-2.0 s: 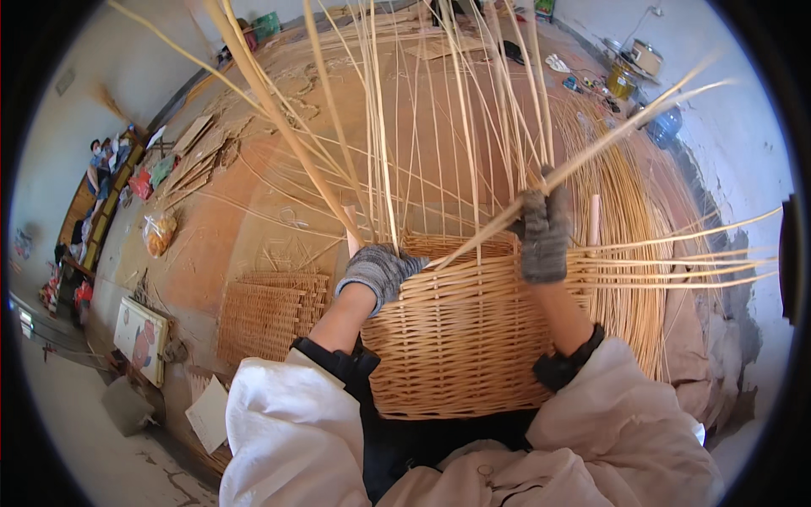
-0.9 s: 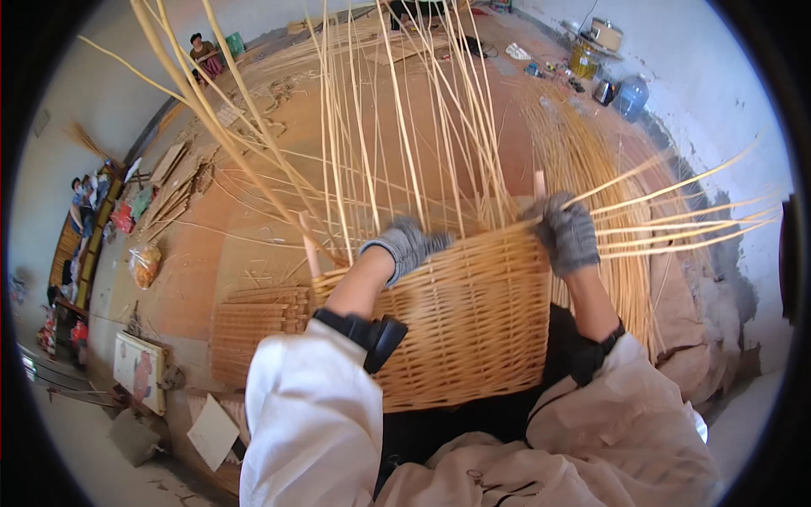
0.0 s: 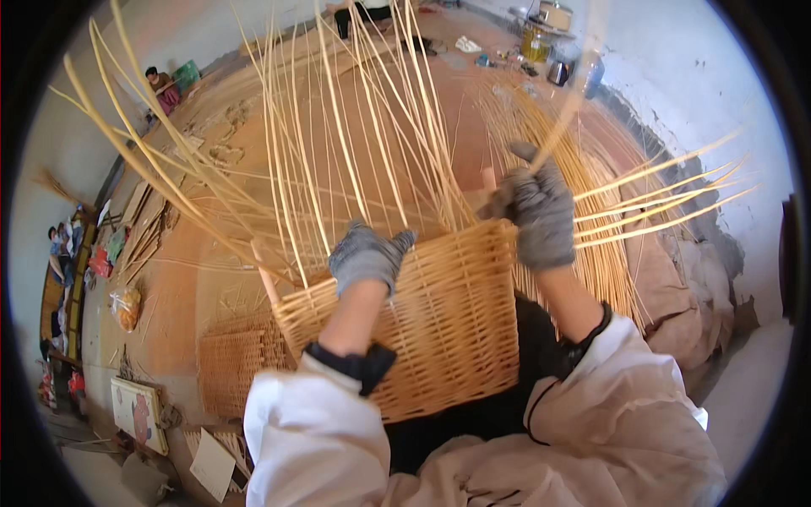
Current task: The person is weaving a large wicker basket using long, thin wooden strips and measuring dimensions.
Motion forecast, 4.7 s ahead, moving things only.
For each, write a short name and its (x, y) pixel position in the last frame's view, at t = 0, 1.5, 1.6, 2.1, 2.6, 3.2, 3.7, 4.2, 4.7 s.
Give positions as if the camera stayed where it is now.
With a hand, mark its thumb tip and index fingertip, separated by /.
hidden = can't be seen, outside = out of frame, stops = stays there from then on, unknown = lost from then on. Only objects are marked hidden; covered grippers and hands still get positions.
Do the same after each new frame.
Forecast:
wicker basket: (418, 319) (388, 335) (387, 336) (389, 354) (390, 344) (360, 346) (385, 332) (372, 335) (384, 341)
long thin wicker strip: hidden (255, 122) (246, 146) (222, 214) (148, 274) (398, 179) (307, 165) (383, 241) (412, 176)
left hand: (421, 224)/(379, 224) (359, 286)/(332, 254) (361, 285)/(330, 252) (352, 282)/(336, 264) (292, 219)/(324, 220) (295, 268)/(311, 270) (321, 295)/(306, 285) (314, 297)/(298, 305) (307, 275)/(289, 293)
right hand: (511, 185)/(513, 171) (255, 160)/(268, 162) (253, 166)/(267, 170) (249, 294)/(270, 295) (193, 328)/(229, 324) (378, 197)/(370, 222) (302, 200)/(294, 175) (408, 169)/(383, 166) (392, 207)/(378, 226)

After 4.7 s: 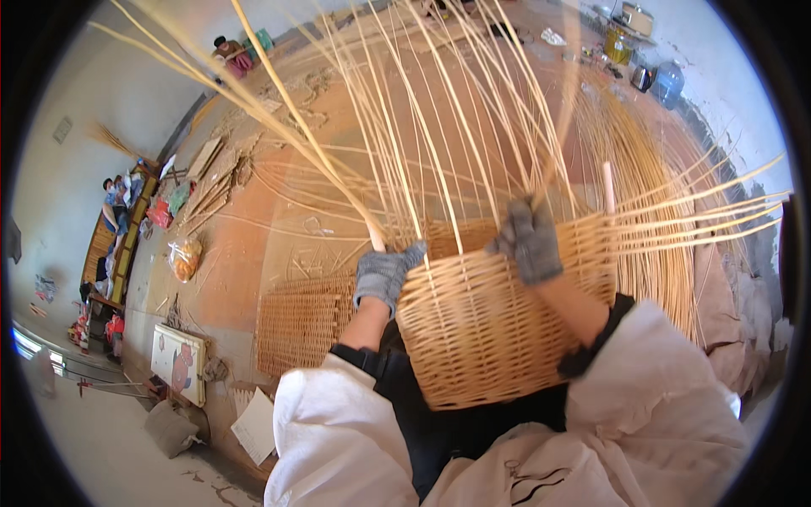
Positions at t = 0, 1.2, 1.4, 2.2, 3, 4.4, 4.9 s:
wicker basket: (492, 319) (513, 310) (514, 311) (519, 308) (529, 298) (524, 312) (511, 317)
long thin wicker strip: (553, 165) (460, 95) (552, 166) (653, 184) (534, 80) hidden hidden
left hand: (428, 244)/(401, 260) (485, 228)/(462, 241) (481, 238)/(455, 246) (518, 184)/(497, 190) (546, 212)/(523, 222) (457, 281)/(411, 253) (477, 264)/(451, 242)
right hand: (530, 191)/(517, 206) (469, 123)/(467, 99) (560, 127)/(560, 113) (606, 183)/(606, 182) (531, 94)/(520, 56) (612, 227)/(608, 237) (394, 240)/(414, 248)

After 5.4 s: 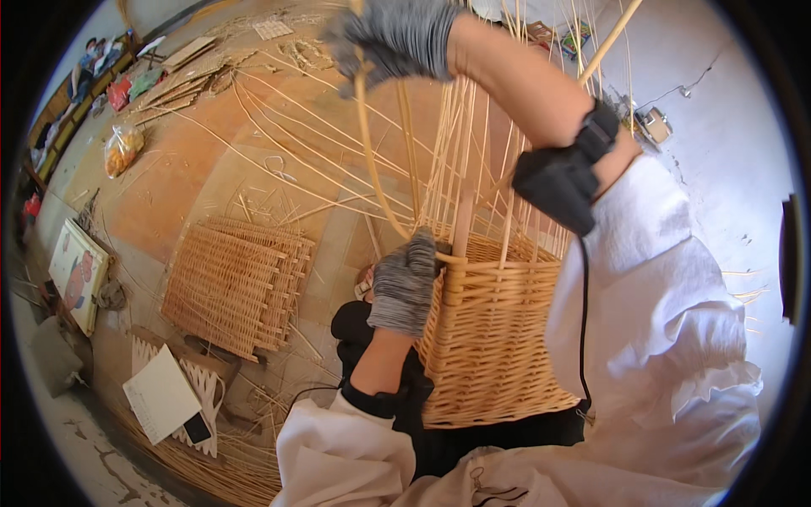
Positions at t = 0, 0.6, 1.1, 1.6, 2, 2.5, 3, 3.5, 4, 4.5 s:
wicker basket: (494, 330) (505, 322) (487, 339) (478, 335) (472, 337) (481, 335) (515, 334) (492, 334) (536, 326) (530, 320)
long thin wicker strip: (364, 120) (560, 247) (567, 163) (610, 245) (491, 114) (629, 208) (562, 144) (590, 211) (664, 259) (646, 263)
left hand: (423, 234)/(432, 256) (438, 242)/(444, 249) (442, 269)/(426, 262) (469, 250)/(445, 241) (468, 235)/(433, 241) (484, 232)/(434, 234) (536, 247)/(506, 243) (538, 232)/(502, 231) (593, 265)/(573, 256) (597, 297)/(584, 256)
right hand: (325, 52)/(325, 59) (647, 232)/(633, 226) (542, 187)/(534, 196) (549, 236)/(545, 232) (476, 157)/(484, 120) (622, 232)/(609, 216) (564, 170)/(566, 147) (626, 238)/(626, 228) (641, 250)/(646, 250) (662, 250)/(663, 243)

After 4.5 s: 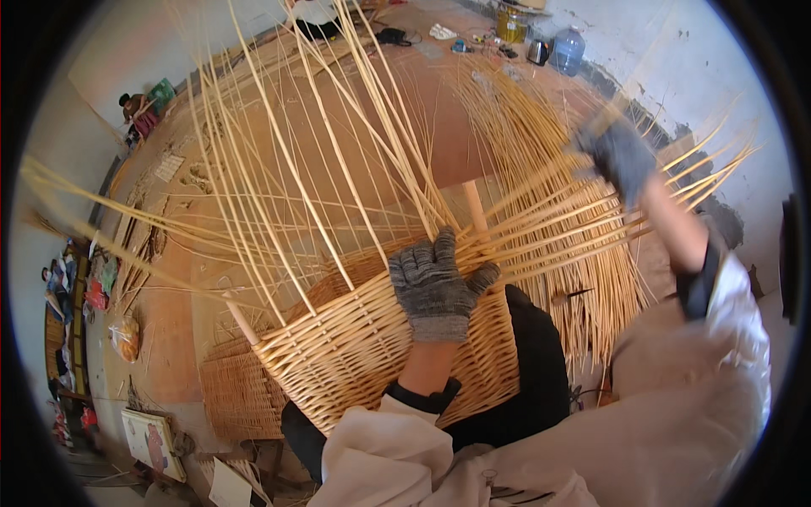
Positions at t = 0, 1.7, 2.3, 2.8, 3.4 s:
wicker basket: (399, 342) (426, 332) (411, 341) (376, 360) (383, 367)
long thin wicker strip: hidden hidden hidden (208, 189) (240, 267)
left hand: (489, 264)/(443, 232) (400, 237)/(404, 243) (282, 307)/(254, 276) (329, 332)/(296, 278) (292, 306)/(302, 293)
right hand: (568, 137)/(565, 126) (484, 218)/(488, 211) (505, 192)/(513, 184) (218, 225)/(231, 224) (253, 343)/(269, 342)

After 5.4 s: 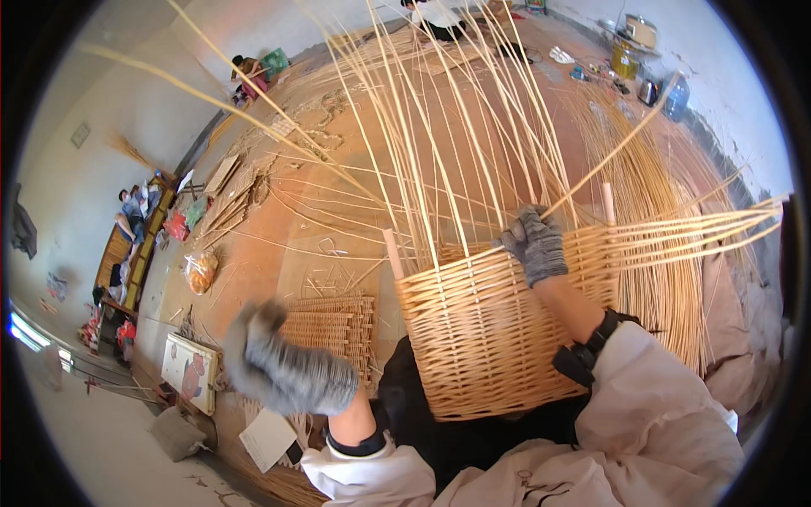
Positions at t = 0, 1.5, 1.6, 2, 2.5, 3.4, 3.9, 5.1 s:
wicker basket: (494, 327) (512, 332) (517, 323) (540, 310) (522, 318) (580, 305) (580, 293) (542, 302)
long thin wicker strip: (583, 181) (534, 131) (597, 154) (653, 191) hidden hidden hidden hidden
left hand: (304, 295)/(301, 271) (487, 233)/(448, 256) (493, 240)/(450, 248) (549, 235)/(519, 209) (534, 231)/(507, 236) (549, 286)/(526, 231) (540, 356)/(537, 319) (502, 388)/(506, 354)
right hand: (521, 205)/(522, 209) (594, 208)/(570, 195) (584, 179)/(567, 165) (605, 200)/(606, 191) (622, 187)/(611, 177) (654, 419)/(654, 421) outside (565, 479)/(561, 481)

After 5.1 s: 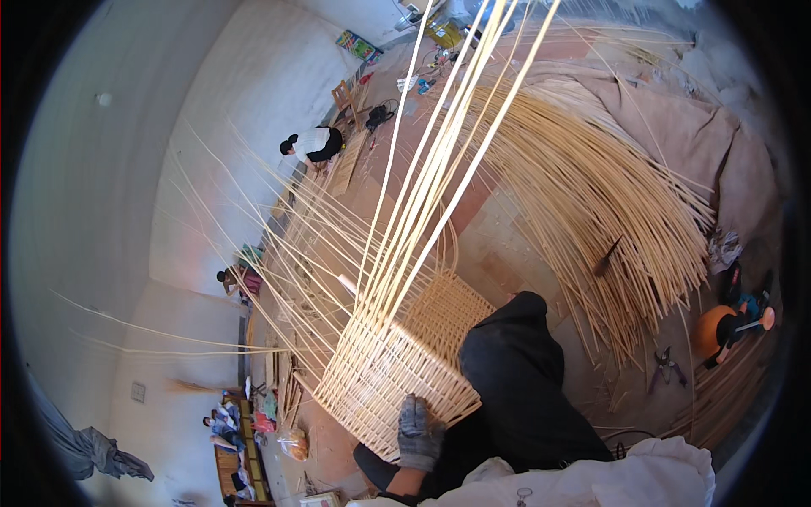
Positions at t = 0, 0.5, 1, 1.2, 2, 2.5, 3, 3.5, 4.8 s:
wicker basket: (399, 361) (407, 359) (398, 372) (380, 379) (383, 385) (400, 372) (406, 371) (359, 379) (409, 377)
tape measure: hidden hidden (490, 351) (431, 392) (330, 330) (366, 305) (368, 306) (341, 345) hidden
left hand: (443, 425)/(421, 402) (439, 420)/(416, 401) (460, 370)/(485, 355) (412, 376)/(425, 364) (307, 382)/(309, 381) (313, 373)/(323, 378) (310, 377)/(324, 380) (293, 385)/(302, 384) (386, 330)/(382, 334)
right hand: (660, 434)/(661, 436) (656, 448)/(660, 444) (529, 434)/(514, 426) (472, 440)/(459, 416) (369, 270)/(368, 262) (400, 232)/(409, 224) (406, 233)/(415, 223) (405, 288)/(398, 270) (384, 308)/(382, 285)

